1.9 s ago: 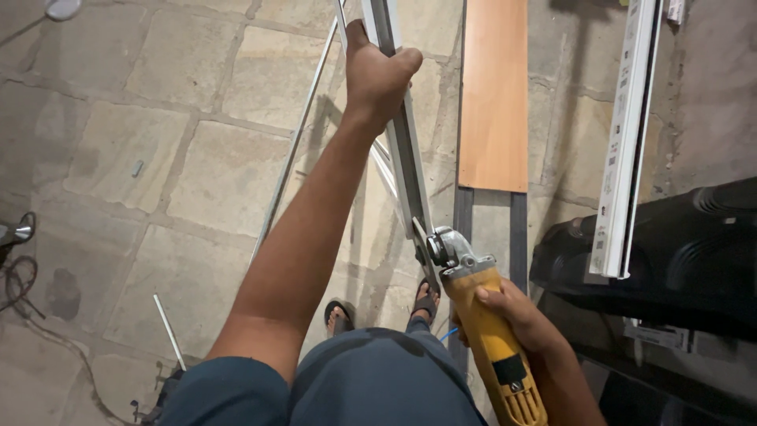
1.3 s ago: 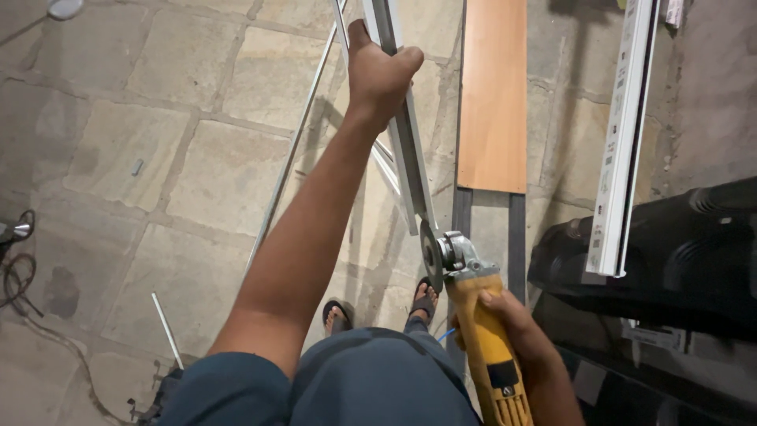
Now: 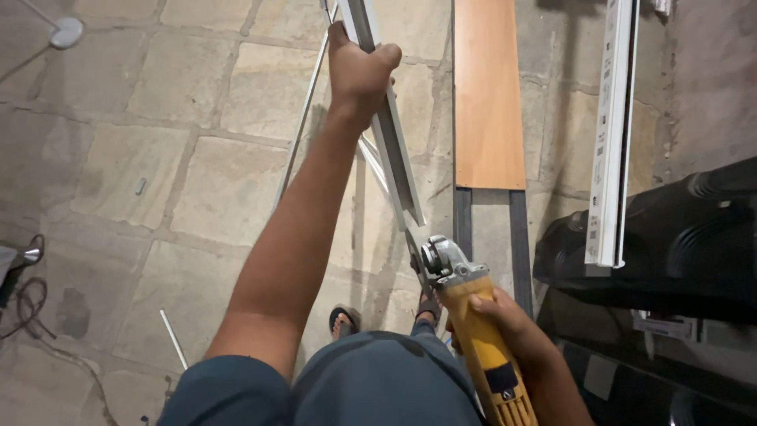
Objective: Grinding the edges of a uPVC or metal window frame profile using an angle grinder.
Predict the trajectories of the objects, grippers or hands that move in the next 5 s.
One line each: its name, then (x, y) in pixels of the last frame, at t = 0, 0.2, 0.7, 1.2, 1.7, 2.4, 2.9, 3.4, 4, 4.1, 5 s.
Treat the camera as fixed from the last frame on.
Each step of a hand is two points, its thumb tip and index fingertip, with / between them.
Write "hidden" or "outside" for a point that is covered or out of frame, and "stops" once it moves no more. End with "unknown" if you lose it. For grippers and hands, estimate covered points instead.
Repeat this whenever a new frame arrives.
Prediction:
yellow angle grinder: (475, 322) (475, 319) (472, 331) (531, 319) (616, 314) (533, 314) outside outside (656, 362) (600, 319) (553, 274)
white uPVC window frame: (386, 118) (383, 117) (383, 101) (402, 48) (405, 51) (354, 85) (394, 108) (380, 83) (407, 28) (402, 25) (408, 16)
left hand: (391, 50)/(363, 30) (391, 48)/(361, 23) (393, 33)/(365, 17) outside outside (514, 129)/(509, 134) (537, 212)/(527, 202) (578, 167)/(555, 142) outside outside outside
right hand: (473, 300)/(453, 292) (472, 298)/(448, 293) (472, 315)/(444, 302) (535, 332)/(513, 310) (594, 330)/(640, 271) (511, 319)/(582, 303) outside unknown

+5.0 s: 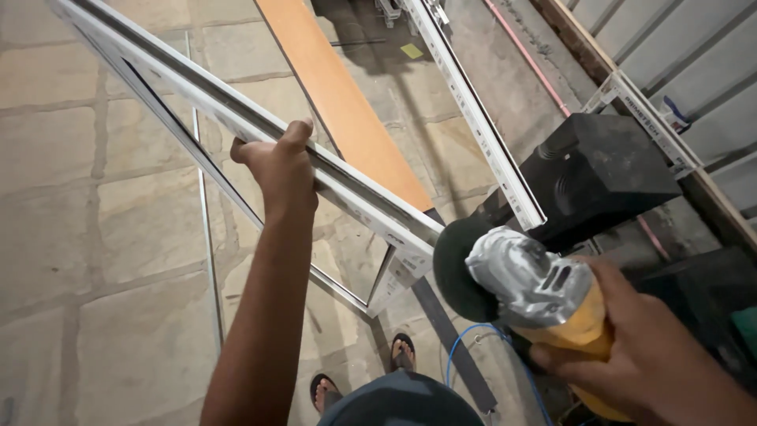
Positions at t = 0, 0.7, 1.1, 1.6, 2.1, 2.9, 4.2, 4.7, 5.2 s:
yellow angle grinder: (558, 317) (560, 308) (582, 323) (582, 306) (534, 332) hidden hidden hidden hidden
white uPVC window frame: (317, 172) (318, 171) (316, 168) (323, 166) (317, 171) (289, 168) (253, 164) (313, 161) (316, 159)
left hand: (303, 123)/(248, 129) (305, 125)/(256, 131) (301, 122)/(255, 130) (305, 122)/(255, 130) (301, 121)/(250, 128) (301, 174)/(276, 107) (264, 125)/(255, 136) (300, 109)/(285, 121) (290, 121)/(284, 136)
right hand: (531, 351)/(560, 279) (525, 349)/(562, 271) (565, 351)/(597, 274) (555, 357)/(593, 274) (514, 361)/(553, 293) unknown

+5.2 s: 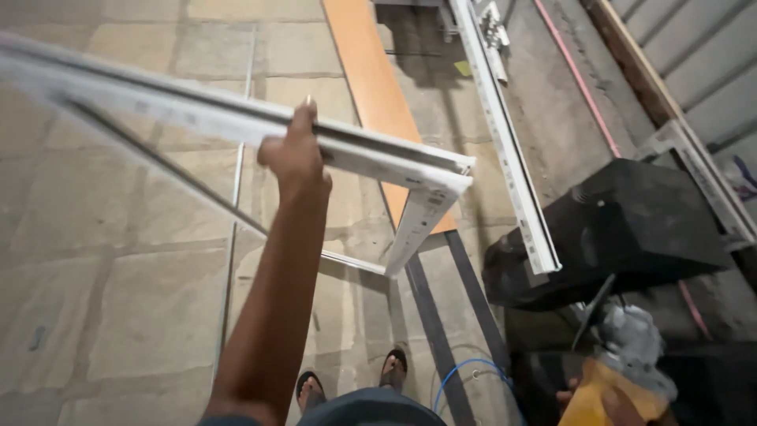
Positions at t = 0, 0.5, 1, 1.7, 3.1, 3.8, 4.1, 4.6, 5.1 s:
yellow angle grinder: hidden (594, 382) (578, 395) (548, 398) (560, 347) (561, 390) (561, 378) (559, 375) (539, 386)
white uPVC window frame: (325, 144) (322, 186) (314, 234) (316, 245) stops
left hand: (308, 104)/(301, 118) (352, 169)/(270, 173) (417, 273)/(394, 235) (399, 269)/(393, 241) (395, 277)/(389, 259) (394, 272)/(394, 248) (397, 276)/(393, 248) (395, 276)/(394, 251) (394, 267)/(395, 250)

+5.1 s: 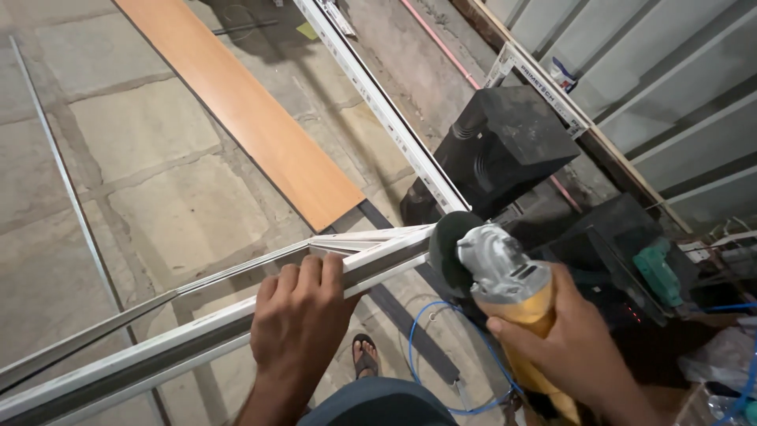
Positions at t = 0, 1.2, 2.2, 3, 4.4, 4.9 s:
yellow angle grinder: (518, 310) (544, 288) outside outside outside outside
white uPVC window frame: (242, 319) (270, 348) outside outside outside outside
left hand: (337, 283)/(327, 266) (354, 308)/(352, 295) outside outside outside outside
right hand: (494, 315)/(528, 271) (517, 288)/(544, 253) outside outside outside unknown

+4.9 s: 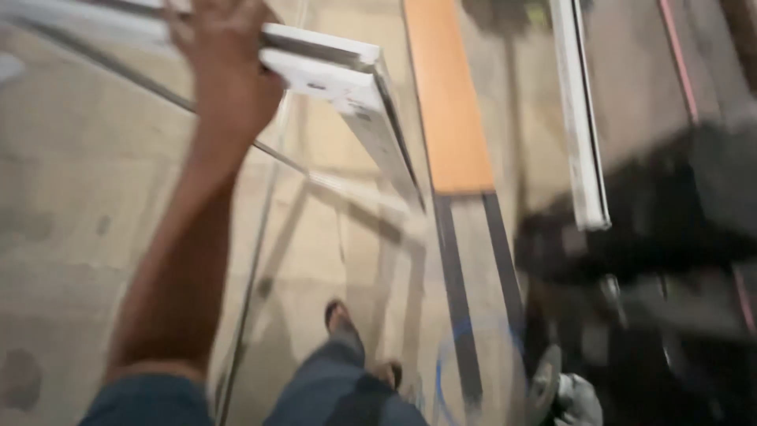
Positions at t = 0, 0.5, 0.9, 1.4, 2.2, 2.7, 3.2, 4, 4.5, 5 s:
yellow angle grinder: outside (494, 265) (486, 283) (430, 271) (488, 307) (561, 267) (501, 289) (514, 298) (432, 288) (619, 288)
white uPVC window frame: (284, 65) (246, 16) (277, 42) (273, 23) (273, 26) (269, 20) (276, 19) (279, 19) stops
left hand: (266, 68)/(270, 41) (301, 66)/(323, 45) (330, 100)/(339, 89) (323, 101)/(342, 84) (334, 97)/(353, 85) (332, 91)/(349, 76) (334, 89)/(353, 73) (339, 96)/(360, 78) (336, 102)/(357, 82) (321, 80)/(327, 17)

